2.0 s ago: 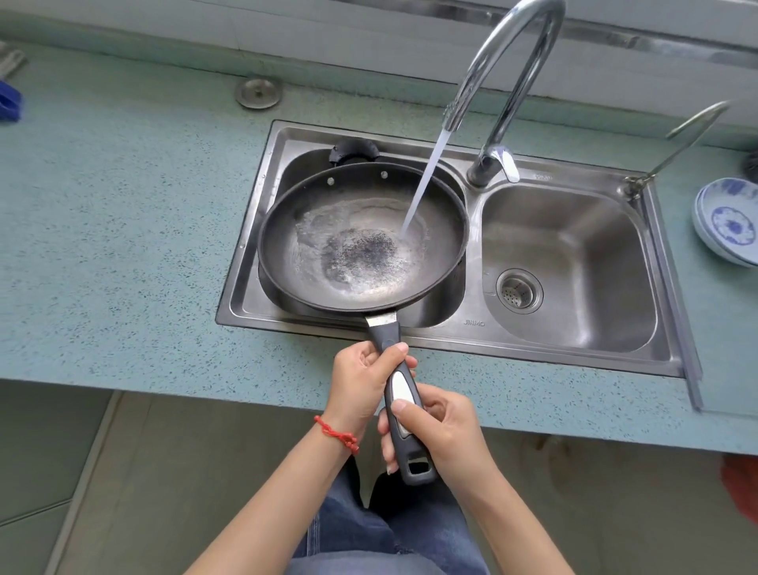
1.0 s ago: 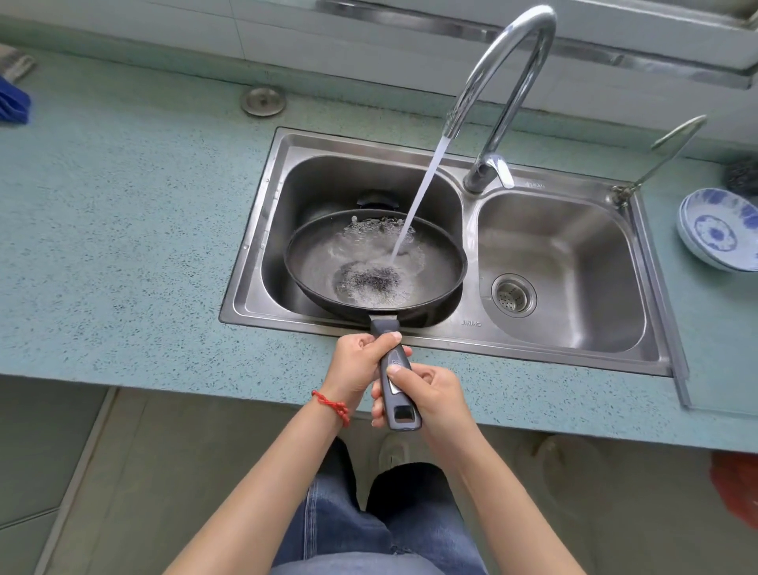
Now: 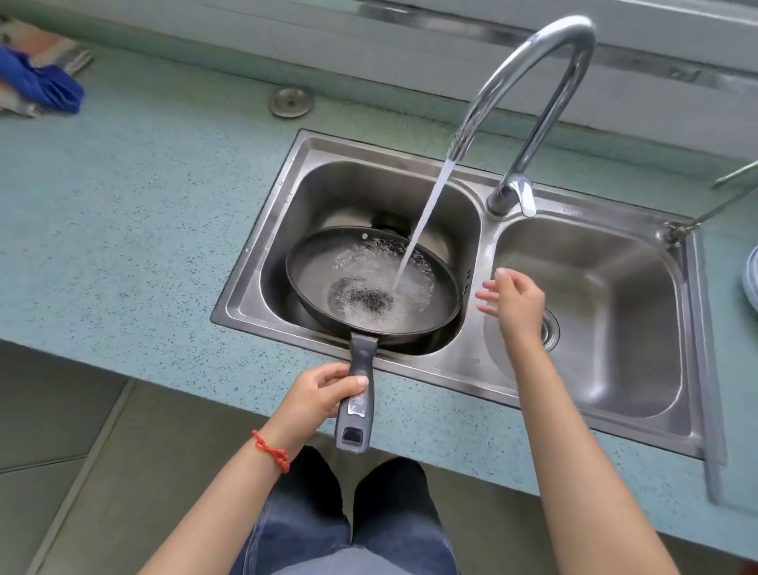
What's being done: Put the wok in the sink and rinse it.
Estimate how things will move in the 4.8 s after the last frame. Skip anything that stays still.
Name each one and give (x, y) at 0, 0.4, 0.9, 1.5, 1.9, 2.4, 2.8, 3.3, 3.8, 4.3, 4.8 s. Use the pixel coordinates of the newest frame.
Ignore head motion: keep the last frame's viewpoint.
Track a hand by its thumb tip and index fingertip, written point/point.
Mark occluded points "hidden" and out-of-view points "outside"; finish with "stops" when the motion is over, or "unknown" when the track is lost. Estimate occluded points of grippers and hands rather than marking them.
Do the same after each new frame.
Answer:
black wok with long handle: (373, 285) (380, 282) (381, 281) (365, 285) (357, 288) (348, 286) (347, 265) (341, 248) (333, 237) (349, 215) (345, 241)
left hand: (371, 382)/(372, 381) (371, 384)/(373, 380) (369, 383)/(371, 377) (371, 370)/(370, 379) (363, 362)/(350, 383) (375, 368)/(372, 390) (390, 380)/(393, 391) (399, 395)/(393, 398) (399, 396)/(399, 396) (390, 396)/(385, 402) (381, 383)/(374, 396)
right hand: (498, 273)/(493, 273) (525, 207)/(518, 208) (506, 218)/(498, 225) (432, 293)/(426, 289) (335, 386)/(335, 406) (347, 403)/(348, 424) (355, 431)/(355, 438) (360, 458)/(359, 444) (371, 474)/(373, 454) (353, 457)/(355, 461) (335, 465)/(339, 474)

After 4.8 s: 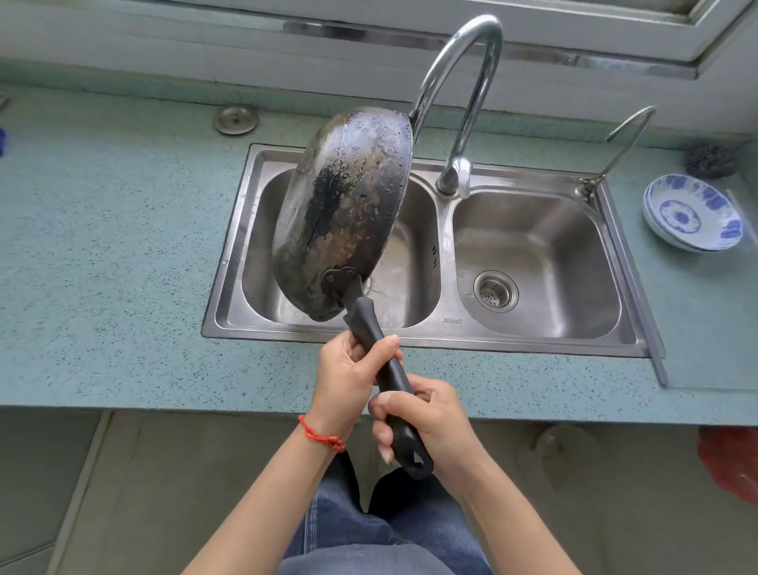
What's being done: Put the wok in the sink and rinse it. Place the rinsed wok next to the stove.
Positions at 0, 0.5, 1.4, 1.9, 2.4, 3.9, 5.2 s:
black wok with long handle: (342, 213) (324, 218) (320, 199) (312, 199) (298, 220) (272, 329) hidden
left hand: (394, 335)/(392, 346) (386, 339)/(378, 347) (391, 343)/(390, 348) (402, 330)/(402, 342) (394, 340)/(419, 354) (402, 414)/(420, 417) outside
right hand: (375, 405)/(381, 411) (368, 403)/(364, 403) (379, 407)/(386, 413) (391, 400)/(408, 409) (377, 411)/(375, 386) (416, 468)/(414, 480) unknown

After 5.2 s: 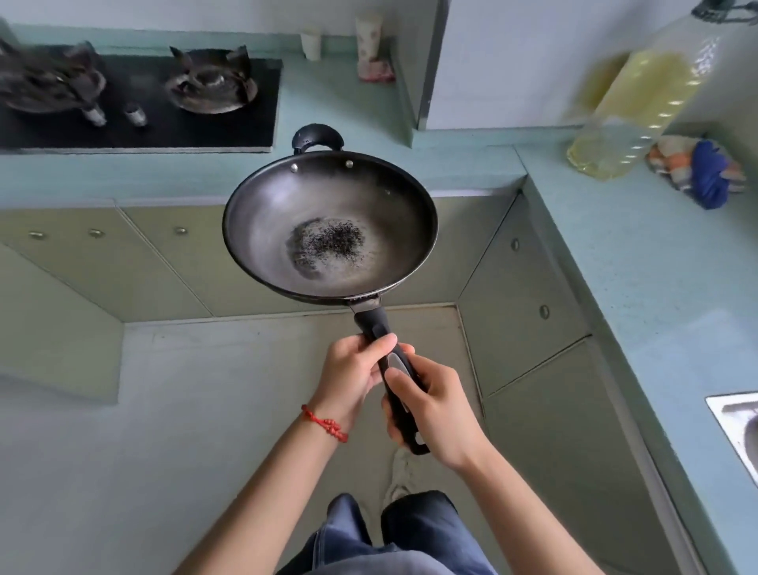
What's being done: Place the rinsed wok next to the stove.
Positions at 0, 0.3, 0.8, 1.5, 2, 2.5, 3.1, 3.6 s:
black wok with long handle: (330, 229) (304, 165) (317, 84) (326, 48) (334, 50) (337, 54) stops
left hand: (394, 338)/(405, 348) (371, 258)/(382, 262) (368, 165)/(377, 168) (355, 115)/(362, 116) (369, 114)/(375, 114) (383, 113)/(388, 115) (394, 105)/(396, 108) (371, 116)/(365, 119)
right hand: (392, 372)/(397, 391) (372, 277)/(376, 291) (369, 171)/(371, 181) (349, 112)/(348, 116) (367, 114)/(366, 115) (383, 117)/(377, 119) (397, 111)/(394, 119) (401, 111)/(408, 113)

